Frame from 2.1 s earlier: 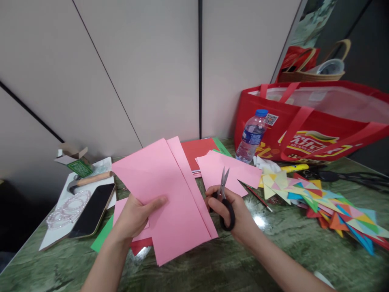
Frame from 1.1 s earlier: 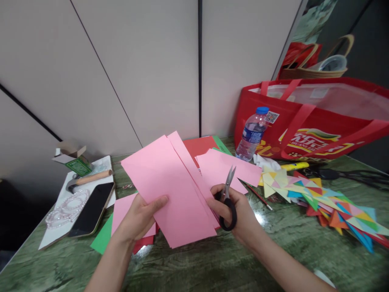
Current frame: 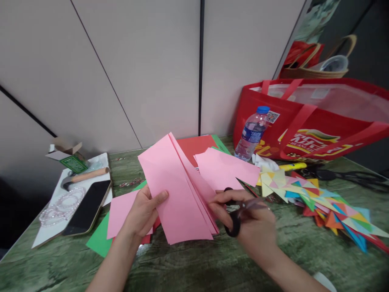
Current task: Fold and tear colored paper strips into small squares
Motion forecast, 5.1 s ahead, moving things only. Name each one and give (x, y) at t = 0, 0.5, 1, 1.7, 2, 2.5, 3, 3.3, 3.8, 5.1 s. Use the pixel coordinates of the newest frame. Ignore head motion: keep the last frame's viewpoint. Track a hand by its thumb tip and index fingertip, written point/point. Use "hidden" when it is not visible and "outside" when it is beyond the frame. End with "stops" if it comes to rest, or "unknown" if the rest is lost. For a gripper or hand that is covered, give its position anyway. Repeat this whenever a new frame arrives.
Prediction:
black-handled scissors: (238, 211) (232, 203) (232, 211) (227, 200) (224, 194) (222, 191) (218, 199) (226, 192) (223, 190) (228, 202)
single pink paper sheet: (173, 192) (172, 193) (172, 192) (174, 191) (177, 191) (174, 191) (169, 183) (149, 173) (136, 175) (172, 188)
stack of pink paper sheets: (196, 187) (197, 187) (197, 187) (201, 183) (202, 185) (199, 183) (194, 175) (191, 181) (196, 190) (199, 175)
left hand: (170, 192)/(169, 182) (169, 192)/(170, 182) (169, 193)/(169, 182) (174, 194)/(173, 183) (173, 192)/(169, 185) (166, 186)/(165, 185) (158, 181)/(158, 181) (146, 178)/(146, 177) (130, 178)/(127, 175) (165, 186)/(162, 176)
right hand: (215, 206)/(218, 203) (209, 205)/(213, 202) (211, 208)/(213, 201) (206, 203)/(210, 192) (207, 195)/(210, 187) (209, 189)/(212, 180) (202, 202)/(204, 190) (209, 192)/(212, 183) (215, 192)/(214, 186) (207, 204)/(210, 190)

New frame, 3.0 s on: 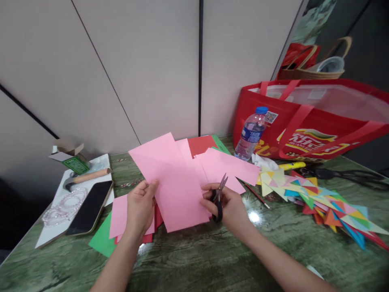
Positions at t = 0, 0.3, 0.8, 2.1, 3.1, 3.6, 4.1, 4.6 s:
black-handled scissors: (218, 197) (226, 191) (223, 189) (228, 200) (228, 197) (225, 196) (213, 220) (213, 223)
single pink paper sheet: (170, 182) (151, 172) (138, 174) (174, 187) (179, 189) (169, 189) (166, 187) (170, 192)
stack of pink paper sheets: (194, 174) (192, 180) (197, 189) (202, 178) stops
left hand: (159, 180)/(159, 181) (148, 177)/(148, 176) (133, 178)/(130, 174) (167, 185)/(164, 175) (153, 182)/(151, 168) (171, 194)/(170, 185) (170, 195)/(169, 189) (174, 196)/(173, 197)
right hand: (203, 200)/(205, 189) (210, 191)/(213, 182) (215, 191)/(214, 185) (208, 202)/(211, 189) (209, 200)/(209, 187) (208, 200)/(207, 187) (195, 234)/(194, 219) (194, 238)/(186, 217)

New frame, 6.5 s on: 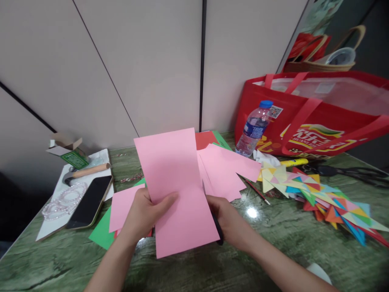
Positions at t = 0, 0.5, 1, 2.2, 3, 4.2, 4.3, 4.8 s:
single pink paper sheet: (177, 192) (176, 192) (177, 194) (180, 210) (179, 208) (184, 214) stops
left hand: (177, 196)/(177, 198) (178, 195)/(177, 196) (168, 188)/(171, 186) (173, 193)/(174, 191) (172, 192)/(172, 191) (176, 198)/(175, 200) stops
right hand: (191, 225)/(184, 209) (192, 220)/(185, 213) (193, 224)/(189, 218) (191, 223)/(185, 212) (193, 220)/(189, 216) (193, 221)/(193, 214) (193, 220)/(192, 214) (197, 218)/(191, 213)

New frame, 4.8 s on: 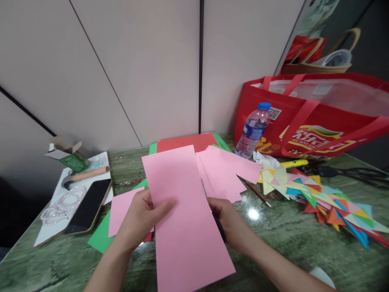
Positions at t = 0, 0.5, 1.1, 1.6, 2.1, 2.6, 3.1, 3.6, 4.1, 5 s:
black-handled scissors: (216, 221) (233, 191) (275, 205) (273, 211) (273, 211) (273, 211) (277, 217) (259, 222) (246, 201) (246, 201)
single pink paper sheet: (185, 217) (169, 196) (182, 199) (181, 199) (180, 199) (179, 189) (177, 190) (176, 192) (173, 189) (172, 170)
small pile of pink paper pieces: (222, 177) (222, 177) (222, 177) (222, 177) (216, 184) (206, 173) hidden hidden hidden hidden
left hand: (175, 201)/(177, 201) (164, 183)/(163, 185) (172, 189)/(174, 183) (173, 191)/(175, 184) (171, 191)/(173, 186) (169, 185)/(171, 181) (164, 184)/(166, 181) (165, 183)/(167, 181) (162, 180)/(164, 180) (184, 215)/(185, 181)
right hand: (197, 221)/(191, 217) (220, 195)/(219, 187) (286, 215)/(274, 203) (254, 180)/(252, 183) (224, 186)/(217, 178) (209, 187)/(204, 172) (265, 200)/(258, 192) (248, 199)/(246, 197) (214, 207)/(203, 193) (199, 197)/(202, 205)

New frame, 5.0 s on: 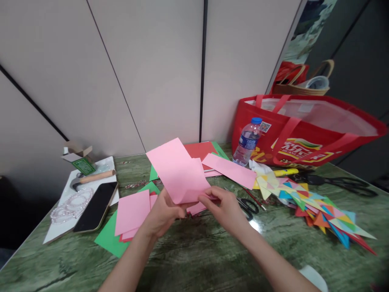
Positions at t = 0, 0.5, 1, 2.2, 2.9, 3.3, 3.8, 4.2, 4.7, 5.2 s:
single pink paper sheet: (178, 172) (164, 169) (161, 167) (178, 170) (168, 180) (166, 182) (172, 181) (185, 177) stops
left hand: (190, 207)/(189, 182) (176, 186)/(169, 174) (172, 182)/(166, 173) (193, 198)/(184, 184) (188, 191)/(176, 178) (185, 190)/(177, 180) (185, 192)/(180, 184) (194, 198)/(192, 191) stops

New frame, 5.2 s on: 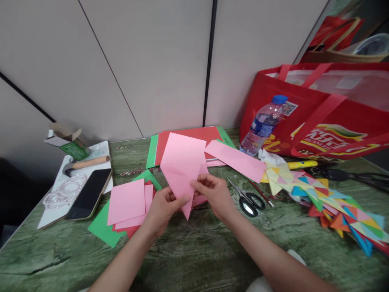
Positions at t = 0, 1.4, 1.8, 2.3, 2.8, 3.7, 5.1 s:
single pink paper sheet: (183, 170) (181, 172) (174, 185) (181, 193) (181, 195) (181, 195) (182, 200)
left hand: (191, 195)/(190, 186) (173, 187)/(157, 157) (162, 178)/(161, 173) (170, 182)/(167, 172) (168, 182)/(168, 177) (168, 182)/(166, 178) (168, 184)/(166, 180)
right hand: (192, 182)/(194, 184) (194, 180)/(197, 179) (188, 192)/(193, 166) (194, 183)/(197, 172) (194, 183)/(196, 173) (194, 182)/(196, 175) (194, 186)/(196, 181)

